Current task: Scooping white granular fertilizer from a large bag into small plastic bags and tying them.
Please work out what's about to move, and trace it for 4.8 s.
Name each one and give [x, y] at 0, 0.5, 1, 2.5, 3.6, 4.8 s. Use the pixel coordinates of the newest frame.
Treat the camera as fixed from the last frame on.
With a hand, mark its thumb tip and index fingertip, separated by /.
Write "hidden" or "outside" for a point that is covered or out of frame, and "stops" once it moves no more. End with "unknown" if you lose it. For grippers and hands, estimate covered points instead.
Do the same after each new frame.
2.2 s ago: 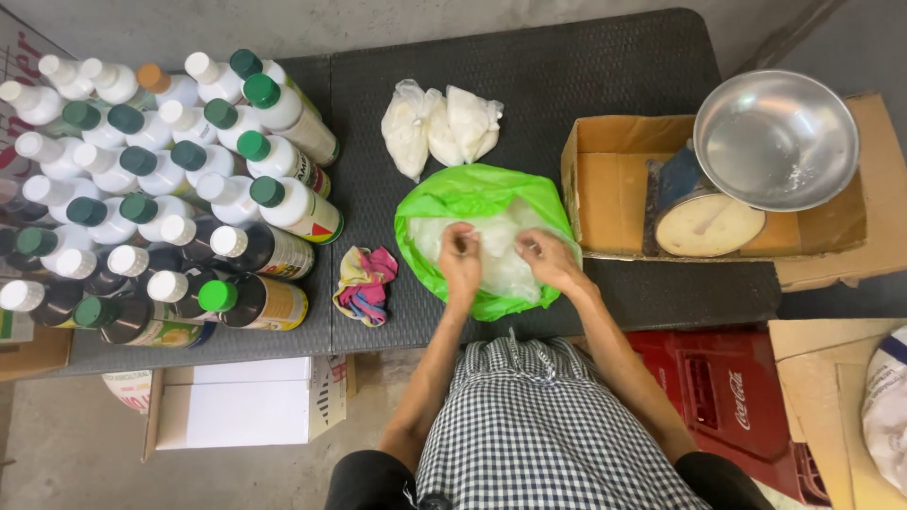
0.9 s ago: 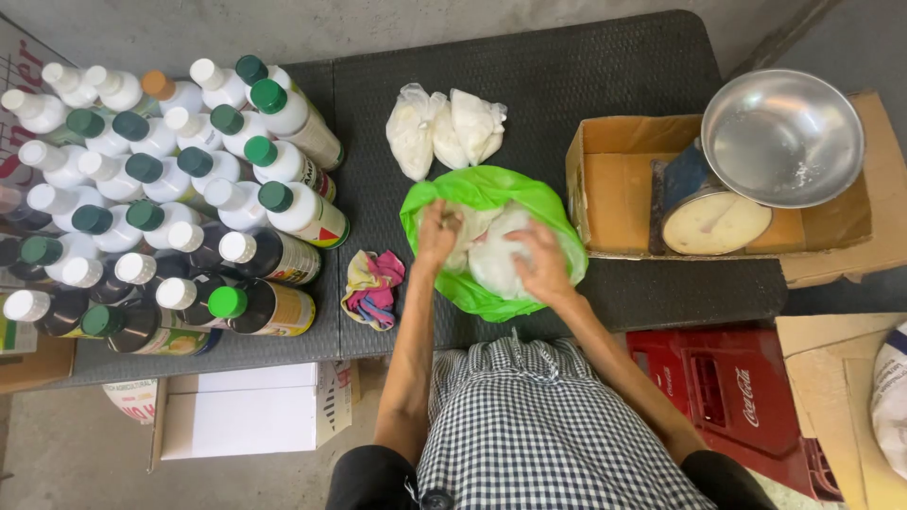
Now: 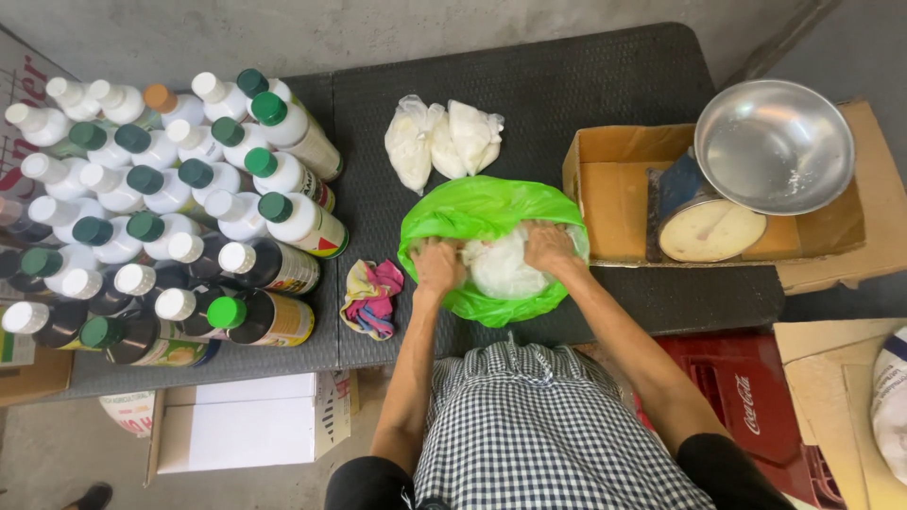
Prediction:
small clear plastic bag: hidden hidden [500, 235] [519, 242] [544, 244] [771, 395]
left hand: [465, 263]/[464, 250] [478, 296]/[494, 281] [465, 248]/[451, 216] [462, 231]/[464, 214] [547, 266]/[545, 266] [692, 338]/[693, 331]
right hand: [529, 244]/[525, 221] [491, 224]/[490, 206] [516, 240]/[518, 232] [513, 258]/[521, 240] [589, 253]/[587, 251] [881, 419]/[870, 412]

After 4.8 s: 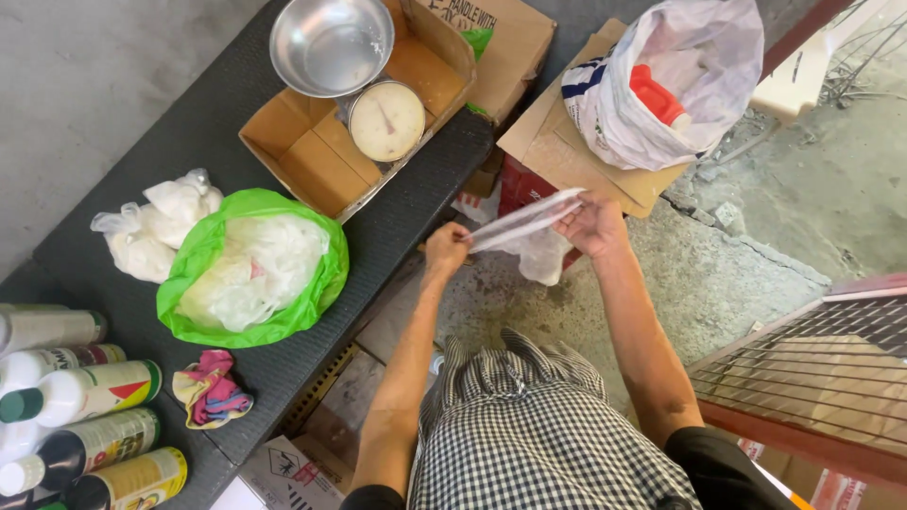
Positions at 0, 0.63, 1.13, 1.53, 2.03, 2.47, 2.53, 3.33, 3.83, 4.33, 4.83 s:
small clear plastic bag: [530, 234] [512, 223] [492, 246] [498, 265] [497, 226] [480, 240] [482, 237] [495, 245] [508, 248] [507, 248] [497, 248]
left hand: [468, 238]/[466, 233] [453, 193]/[453, 187] [460, 285]/[456, 280] [440, 241]/[449, 239] [472, 243]/[468, 235] [430, 218]/[439, 216] [433, 218]/[442, 216] [447, 221]/[454, 219] [463, 232]/[464, 233] [478, 250]/[480, 234] [443, 230]/[448, 221]
right hand: [579, 194]/[571, 196] [566, 193]/[560, 193] [529, 283]/[528, 277] [536, 229]/[524, 231] [536, 191]/[528, 192] [522, 217]/[514, 217] [527, 208]/[516, 210] [538, 221]/[528, 227] [545, 219]/[541, 218] [555, 215]/[543, 215] [536, 257]/[530, 248]

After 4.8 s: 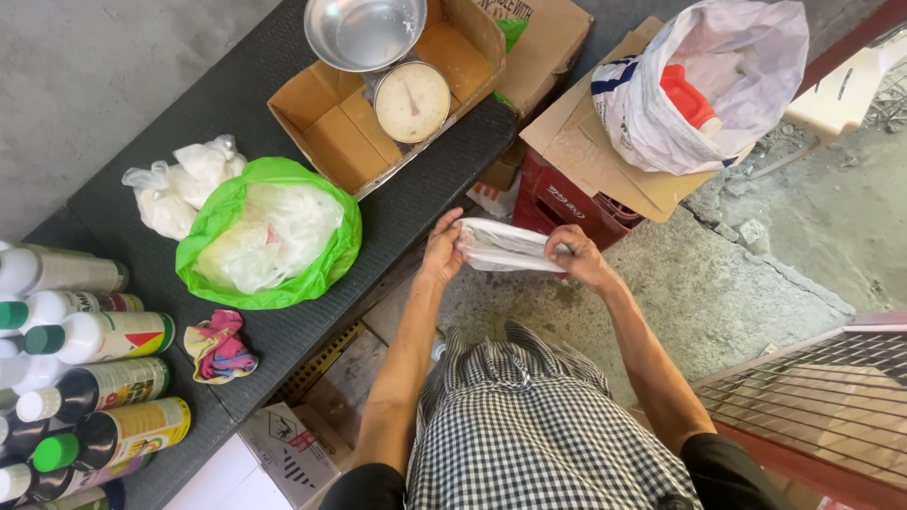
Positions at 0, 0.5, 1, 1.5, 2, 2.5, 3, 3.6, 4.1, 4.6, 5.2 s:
small clear plastic bag: [510, 246] [509, 224] [503, 255] [508, 224] [470, 134] [384, 14] [354, 40] [370, 40] [378, 35] [352, 2] [387, 10]
red plastic scoop: [686, 96] [686, 96] [686, 96] [686, 96] [686, 96] [686, 96] [686, 96] [686, 96] [686, 96] [686, 96] [719, 82]
left hand: [458, 223]/[464, 215] [466, 245]/[474, 208] [461, 255]/[466, 237] [444, 227]/[445, 210] [425, 153]/[416, 122] [342, 66]/[331, 31] [333, 84]/[302, 47] [352, 91]/[345, 71] [366, 53]/[366, 59] [404, 17]/outside [604, 88]/[612, 64]
right hand: [549, 259]/[544, 249] [554, 241]/[543, 197] [539, 261]/[532, 233] [576, 195]/[577, 186] [531, 150]/[521, 128] [459, 29]/outside [419, 43]/outside [424, 38]/[394, 10] [419, 63]/[402, 71] [446, 45]/[428, 19] [720, 101]/[723, 79]

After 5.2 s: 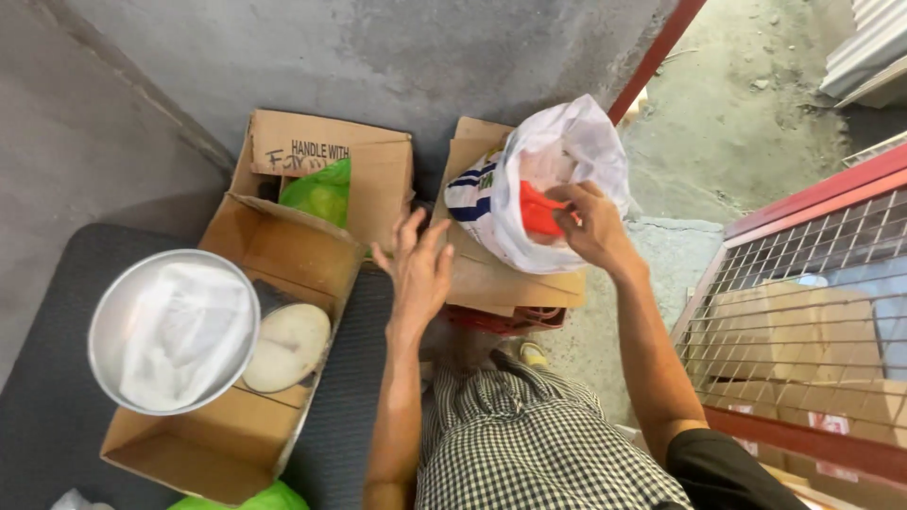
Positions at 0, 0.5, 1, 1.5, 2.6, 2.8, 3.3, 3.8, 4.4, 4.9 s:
red plastic scoop: [543, 210] [516, 207] [547, 181] [547, 201] [516, 198] [513, 187] [571, 208] [529, 212] [532, 202] [566, 218]
left hand: [447, 249]/[443, 224] [514, 228]/[484, 204] [503, 220]/[471, 186] [499, 225]/[485, 184] [502, 210]/[478, 185] [504, 210]/[481, 185] [512, 204]/[495, 178] [514, 205]/[497, 179] [526, 204]/[499, 179] [523, 214]/[504, 184]
right hand: [553, 217]/[544, 198] [513, 233]/[524, 199] [560, 167]/[551, 167] [551, 188]/[543, 179] [523, 197]/[522, 183] [520, 195]/[520, 180] [576, 198]/[567, 193] [543, 214]/[534, 202] [535, 208]/[535, 195] [574, 215]/[563, 204]

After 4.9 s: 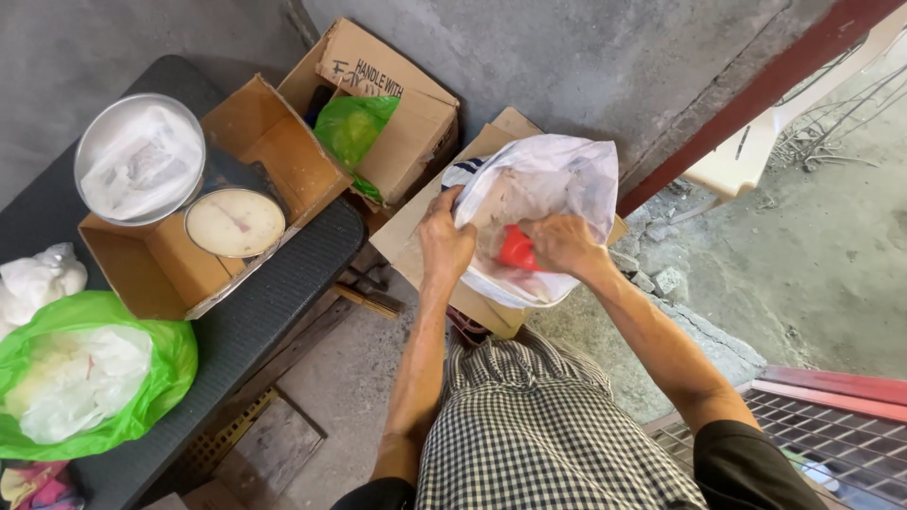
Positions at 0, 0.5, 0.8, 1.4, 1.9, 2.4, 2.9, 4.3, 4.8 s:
red plastic scoop: [519, 248] [503, 242] [493, 241] [491, 231] [510, 225] [519, 219] [546, 231] [543, 240] [353, 281]
left hand: [465, 224]/[459, 187] [479, 223]/[470, 188] [472, 226]/[463, 193] [470, 230]/[463, 194] [471, 216]/[452, 187] [457, 214]/[449, 192] [449, 222]/[445, 199] [421, 296]/[402, 272] [281, 372]/[254, 359]
right hand: [532, 249]/[529, 234] [517, 252]/[517, 237] [501, 254]/[506, 232] [499, 236]/[504, 222] [529, 240]/[538, 228] [545, 239]/[554, 229] [570, 247]/[581, 234] [576, 266]/[591, 266] [388, 292]/[394, 281]

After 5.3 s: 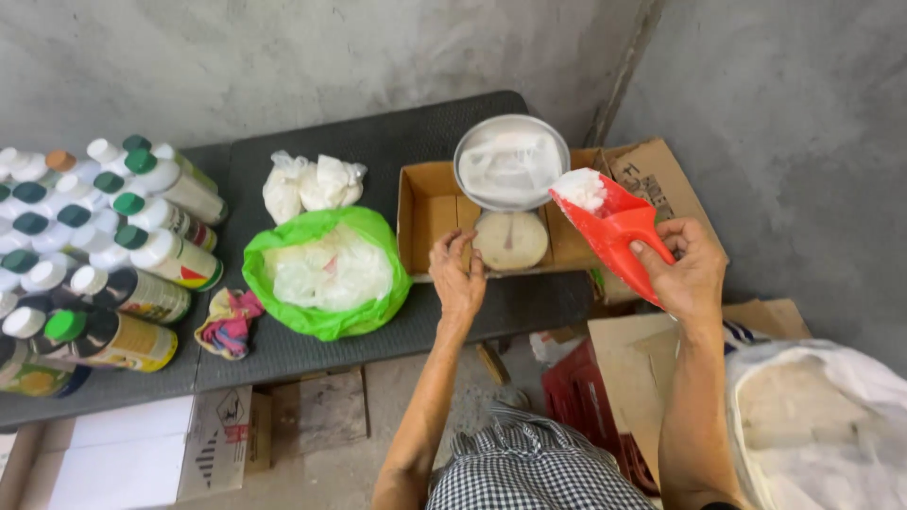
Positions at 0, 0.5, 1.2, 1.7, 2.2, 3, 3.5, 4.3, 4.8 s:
small clear plastic bag: [510, 164] [498, 163] [495, 163] [491, 164] [493, 161] [489, 143] [502, 147] stops
red plastic scoop: [612, 227] [548, 163] [514, 132] [498, 130] [502, 133] [540, 148] [679, 289] [770, 406] [762, 378]
left hand: [476, 254]/[471, 234] [471, 150]/[458, 132] [463, 138]/[463, 130] [468, 135]/[466, 126] [468, 135]/[468, 124] [472, 133]/[462, 107] [565, 190]/[567, 173] [694, 365]/[707, 345] [740, 353]/[751, 314]
right hand: [637, 244]/[654, 235] [566, 170]/[579, 152] [529, 136]/[527, 128] [527, 141]/[517, 130] [527, 142]/[524, 135] [560, 168]/[573, 157] [678, 327]/[698, 330] [775, 427]/[787, 422] [765, 395]/[763, 378]

